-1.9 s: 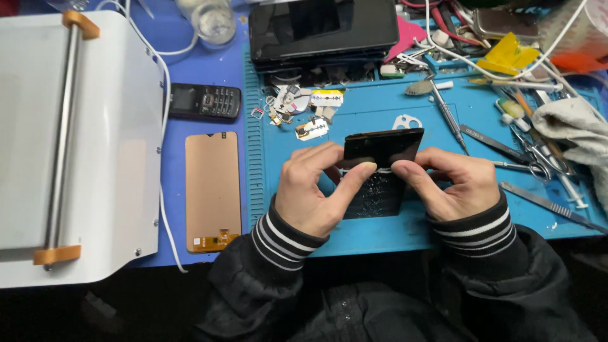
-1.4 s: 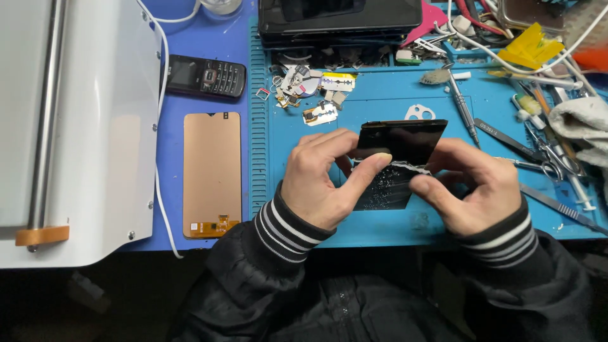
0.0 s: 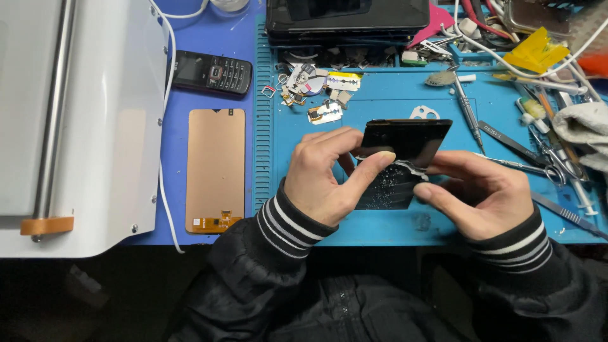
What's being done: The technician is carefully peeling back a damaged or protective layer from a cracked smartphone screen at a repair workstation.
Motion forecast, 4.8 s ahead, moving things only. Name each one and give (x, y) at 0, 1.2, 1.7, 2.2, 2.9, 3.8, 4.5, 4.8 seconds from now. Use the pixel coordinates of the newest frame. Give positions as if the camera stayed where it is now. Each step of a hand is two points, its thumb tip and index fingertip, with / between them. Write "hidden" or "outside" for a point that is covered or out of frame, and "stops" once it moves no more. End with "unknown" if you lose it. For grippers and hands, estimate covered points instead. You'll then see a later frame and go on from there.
left hand: (387, 157)/(368, 164) (386, 155)/(365, 165) (386, 155)/(367, 161) (382, 155)/(363, 159) (374, 152)/(362, 165) (392, 161)/(369, 179) stops
right hand: (422, 197)/(426, 159) (428, 172)/(430, 143) (418, 189)/(419, 175) (407, 179)/(409, 159) (410, 180)/(417, 173) (402, 176)/(398, 164) (410, 182)/(410, 182) (414, 194)/(414, 167)

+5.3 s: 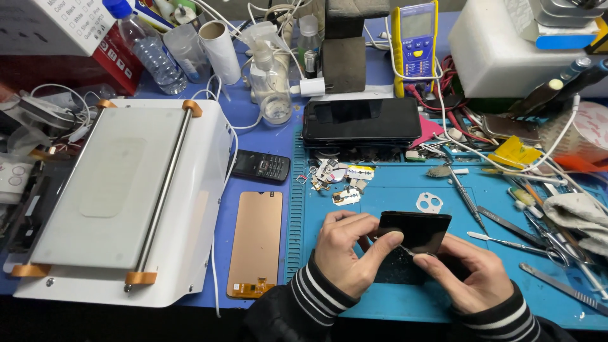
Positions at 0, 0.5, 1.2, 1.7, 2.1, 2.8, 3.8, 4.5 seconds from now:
right hand: (422, 266)/(413, 248) (422, 253)/(422, 250) (427, 263)/(426, 256) (419, 255)/(418, 253) (437, 270)/(435, 266) (424, 260)/(429, 256) (411, 252)/(414, 238) (401, 249)/(409, 237)

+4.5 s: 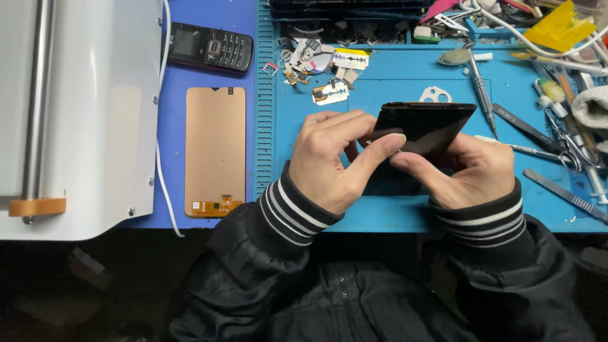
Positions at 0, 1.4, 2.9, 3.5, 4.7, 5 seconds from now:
cracked black smartphone screen: (411, 146) (409, 146) (415, 158) stops
left hand: (398, 141)/(379, 151) (398, 140)/(380, 151) (405, 148)/(377, 163) stops
right hand: (401, 161)/(412, 147) (486, 158)/(468, 151) (456, 154)/(508, 83) (463, 156)/(458, 133) (463, 159)/(461, 142) (460, 155)/(465, 130)

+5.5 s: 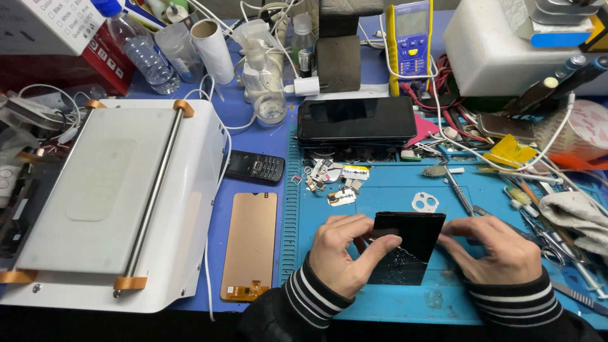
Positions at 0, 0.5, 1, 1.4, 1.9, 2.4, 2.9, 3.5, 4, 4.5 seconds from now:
cracked black smartphone screen: (404, 247) (403, 245) (404, 245) (405, 246) (402, 240) (397, 237) (398, 239) (399, 239) (405, 232) (406, 234)
left hand: (397, 240)/(382, 248) (397, 239)/(378, 248) (398, 239)/(377, 250) (398, 239)/(376, 251) (392, 236)/(380, 244) (370, 224)/(372, 238) (370, 237)/(372, 230) (373, 235)/(371, 231) (386, 234)/(383, 224) (379, 241)/(383, 233)
right hand: (445, 244)/(450, 228) (452, 256)/(439, 236) (443, 248)/(453, 239) (463, 242)/(460, 219) (430, 242)/(432, 223) (409, 246)/(412, 235) (407, 244)/(414, 239) (408, 247)/(413, 238) (415, 240)/(422, 233) (416, 244)/(421, 236)

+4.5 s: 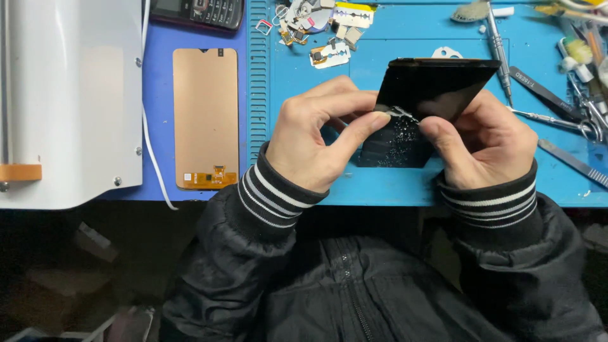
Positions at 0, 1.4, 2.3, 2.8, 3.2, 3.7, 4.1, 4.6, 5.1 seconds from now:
cracked black smartphone screen: (419, 111) (420, 127) (414, 123) (416, 125) (416, 125) (414, 124) (418, 129) (419, 122) (415, 125)
left hand: (381, 121)/(388, 109) (390, 140)/(393, 138) (410, 159)/(394, 128) (396, 130)/(389, 127) (409, 151)/(398, 126) (390, 135)/(393, 122) (400, 114)/(390, 130) (381, 147)/(395, 126) (391, 134)/(388, 129)
right hand: (426, 125)/(435, 114) (404, 128)/(410, 107) (399, 131)/(407, 103) (411, 131)/(413, 98) (403, 136)/(414, 96) (396, 125)/(404, 102) (396, 145)/(411, 108) (396, 128)/(410, 95) (400, 144)/(415, 94)

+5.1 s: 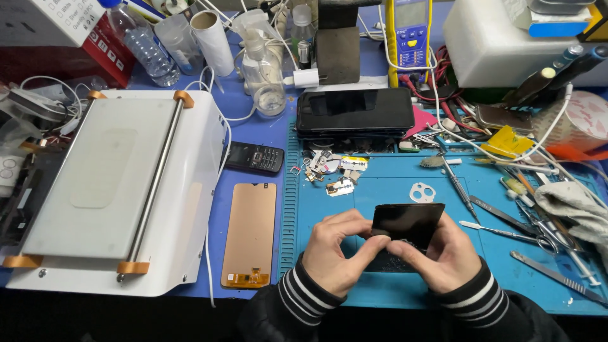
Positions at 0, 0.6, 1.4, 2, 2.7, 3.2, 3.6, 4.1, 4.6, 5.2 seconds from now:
left hand: (383, 242)/(381, 239) (386, 232)/(382, 237) (381, 234)/(381, 231) (376, 229)/(374, 227) (371, 234)/(375, 230) (382, 254)/(380, 233) (375, 250)/(379, 241) (379, 242)/(376, 242) (385, 235)/(381, 215) (377, 250)/(376, 236)
right hand: (396, 251)/(402, 214) (395, 245)/(400, 232) (396, 250)/(401, 231) (391, 248)/(400, 213) (392, 248)/(402, 225) stops

